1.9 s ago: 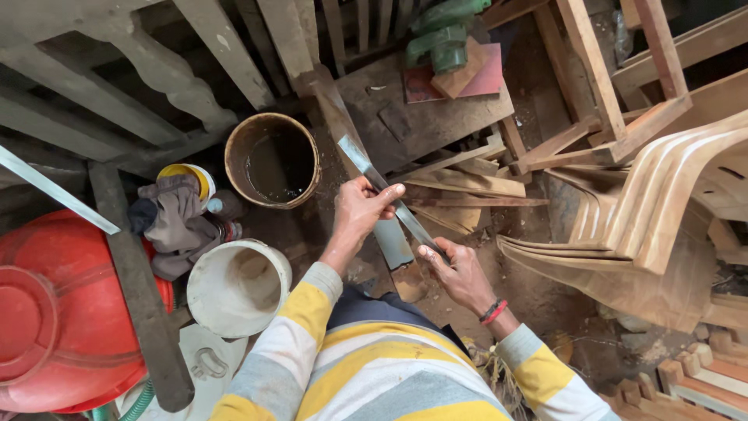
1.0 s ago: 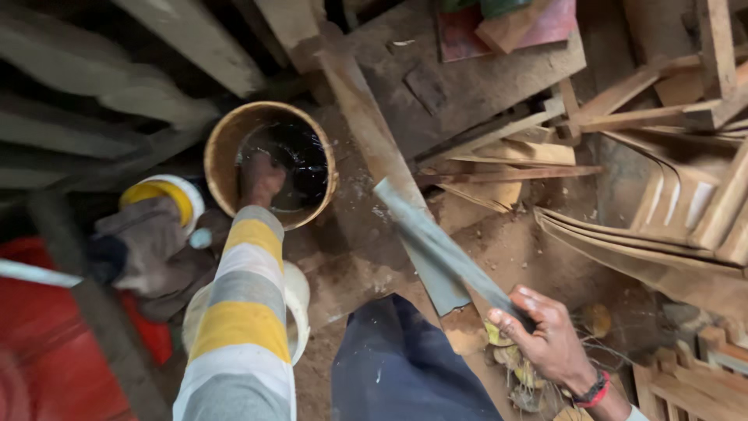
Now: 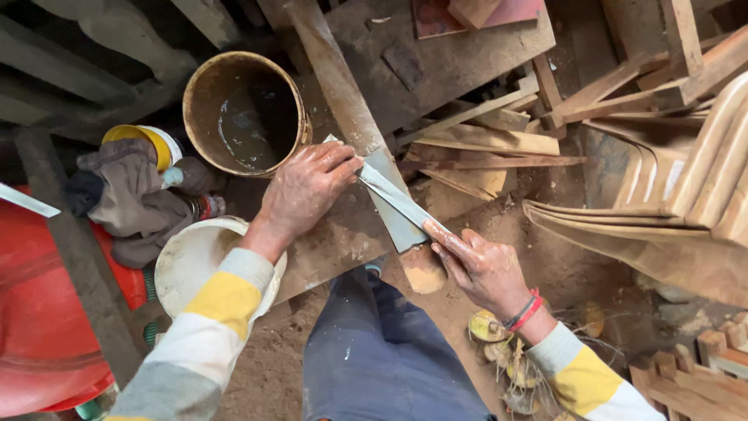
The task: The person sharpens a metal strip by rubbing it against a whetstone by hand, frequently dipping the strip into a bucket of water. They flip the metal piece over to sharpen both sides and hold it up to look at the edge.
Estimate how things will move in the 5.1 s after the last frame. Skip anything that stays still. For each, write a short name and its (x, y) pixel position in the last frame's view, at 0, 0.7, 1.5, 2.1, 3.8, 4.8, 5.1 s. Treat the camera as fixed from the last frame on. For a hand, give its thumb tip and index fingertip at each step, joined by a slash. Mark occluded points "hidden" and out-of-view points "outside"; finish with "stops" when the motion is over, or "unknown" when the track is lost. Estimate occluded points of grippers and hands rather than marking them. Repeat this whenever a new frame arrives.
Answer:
long flat metal strip: (395, 198) (398, 201) (356, 160) (360, 161) (429, 279) (354, 160) (419, 264)
left hand: (352, 182)/(358, 161) (359, 176)/(356, 172) (297, 124)/(312, 122) (300, 125)/(314, 124) (379, 255)/(386, 246) (297, 139)/(303, 138) (367, 245)/(375, 238)
right hand: (438, 250)/(426, 222) (442, 244)/(431, 223) (394, 187)/(386, 170) (401, 196)/(391, 180) (479, 311)/(466, 293) (396, 196)/(388, 183) (480, 301)/(471, 285)

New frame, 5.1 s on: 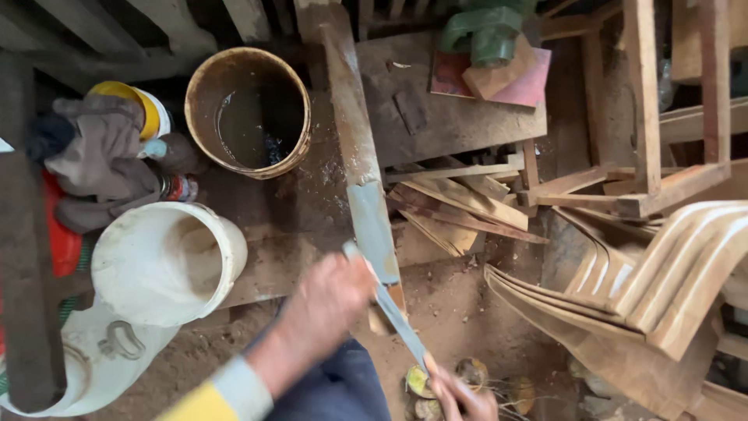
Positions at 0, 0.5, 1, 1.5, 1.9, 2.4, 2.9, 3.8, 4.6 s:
long flat metal strip: (395, 316) (378, 216) (366, 204) (393, 289) (378, 243) (383, 209) (390, 250) (373, 196) (380, 225)
left hand: (358, 282)/(368, 278) (341, 174)/(347, 178) (328, 164)/(341, 166) (354, 245)/(361, 245) (343, 210)/(347, 213) (342, 163)/(347, 162) (351, 220)/(353, 221) (333, 156)/(338, 157) (342, 192)/(350, 191)
right hand: (438, 371)/(433, 352) (416, 270)/(409, 249) (400, 254)/(394, 234) (441, 336)/(431, 318) (420, 305)/(413, 284) (405, 246)/(400, 228) (431, 312)/(424, 296) (400, 238)/(395, 220) (418, 279)/(411, 261)

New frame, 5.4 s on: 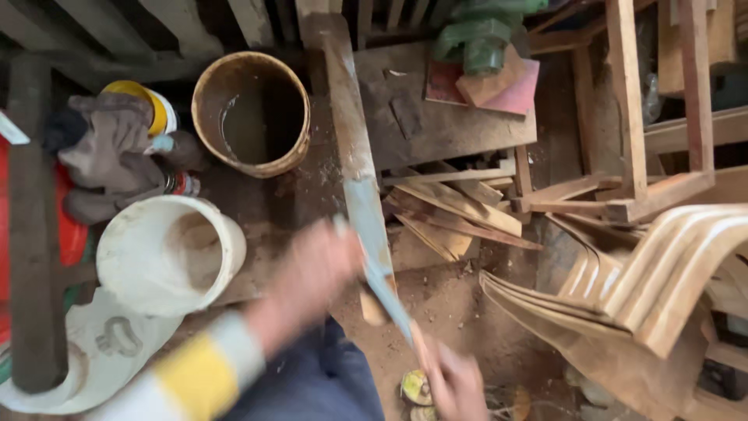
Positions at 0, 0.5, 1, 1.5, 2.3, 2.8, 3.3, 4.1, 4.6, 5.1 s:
long flat metal strip: (387, 296) (364, 189) (376, 218) (394, 308) (378, 239) (385, 312) (351, 182) (377, 178) (415, 218) (443, 210)
left hand: (353, 258)/(358, 260) (330, 150)/(338, 151) (345, 171)/(351, 172) (353, 271)/(365, 270) (345, 207)/(352, 211) (353, 276)/(357, 275) (321, 141)/(323, 142) (323, 138)/(324, 126) (394, 190)/(396, 197) (428, 168)/(436, 164)
right hand: (429, 353)/(422, 332) (398, 242)/(394, 226) (409, 271)/(405, 255) (433, 357)/(427, 339) (417, 310)/(412, 293) (424, 339)/(421, 325) (385, 233)/(380, 214) (409, 246)/(408, 221) (464, 295)/(453, 256) (488, 282)/(425, 278)

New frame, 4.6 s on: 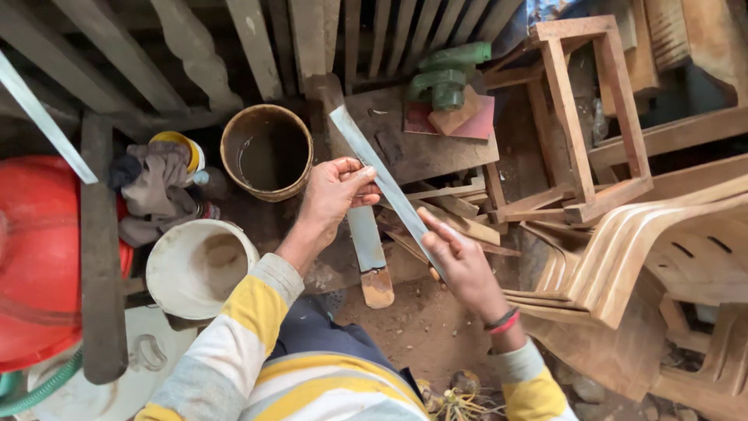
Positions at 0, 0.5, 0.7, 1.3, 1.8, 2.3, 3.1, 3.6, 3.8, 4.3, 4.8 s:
long flat metal strip: (388, 187) (404, 174) (405, 173) (402, 153) (388, 142) (371, 138) (337, 124) (411, 146) (427, 149) (431, 149) (434, 146)
left hand: (371, 168)/(373, 174) (390, 146)/(396, 143) (392, 143)/(399, 136) (391, 131)/(401, 122) (386, 133)/(388, 141) (371, 134)/(367, 143) (333, 119)/(332, 125) (406, 137)/(399, 143) (423, 142)/(417, 149) (429, 147)/(422, 153) (431, 143)/(425, 151)
right hand: (427, 236)/(420, 214) (439, 219)/(399, 227) (433, 218)/(397, 222) (426, 208)/(401, 209) (422, 193)/(418, 189) (419, 187)/(413, 184) (392, 163)/(386, 163) (447, 195)/(442, 192) (458, 197)/(450, 193) (462, 202)/(454, 197) (464, 199)/(454, 193)

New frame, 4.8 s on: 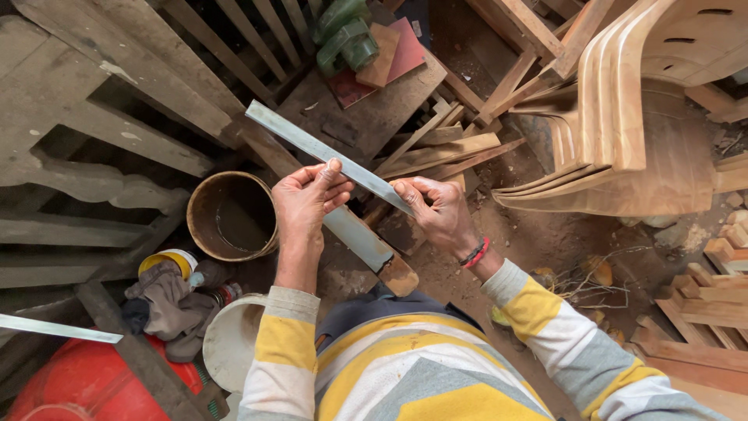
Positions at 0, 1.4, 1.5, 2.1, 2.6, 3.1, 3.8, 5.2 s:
long flat metal strip: (339, 161) (281, 211) (248, 211) (172, 211) (165, 214) (190, 211) (157, 223) (190, 250)
left hand: (335, 162)/(338, 169) (233, 191)/(228, 182) (199, 199)/(195, 193) (180, 208)/(180, 208) (170, 210)/(171, 206) (206, 209)/(189, 201) (160, 220)/(157, 220) (213, 243)/(196, 243)
right hand: (399, 188)/(390, 186) (354, 219)/(340, 246) (331, 214)/(322, 223) (266, 203)/(265, 206) (234, 181)/(232, 186) (186, 187)/(186, 197) (264, 198)/(264, 206) (189, 252)/(169, 248)

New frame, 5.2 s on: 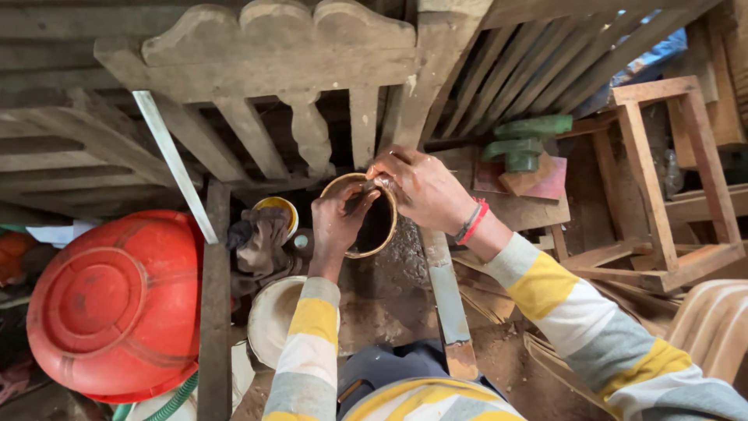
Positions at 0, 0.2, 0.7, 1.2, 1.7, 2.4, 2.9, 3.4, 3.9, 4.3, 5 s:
long flat metal strip: (370, 185) (376, 182) (396, 173) (395, 166) (386, 215) (382, 197) (397, 201) (424, 228) (429, 226) (425, 207) (431, 200)
left hand: (376, 193)/(366, 182) (384, 192)/(373, 183) (378, 204)/(370, 194) (329, 184)/(344, 190) (335, 175)/(329, 165) (345, 160)/(326, 135) (365, 156)/(363, 137) (389, 167)/(378, 151) (395, 165)/(388, 146) (409, 180)/(411, 181) (434, 212)/(432, 214)
right hand: (384, 188)/(376, 174) (402, 176)/(389, 163) (447, 147)/(438, 136) (449, 143)/(439, 134) (457, 281)/(463, 266) (429, 237)/(423, 212) (437, 249)/(421, 227) (454, 261)/(431, 246) (460, 263)/(438, 244) (452, 261)/(444, 235) (458, 249)/(448, 242)

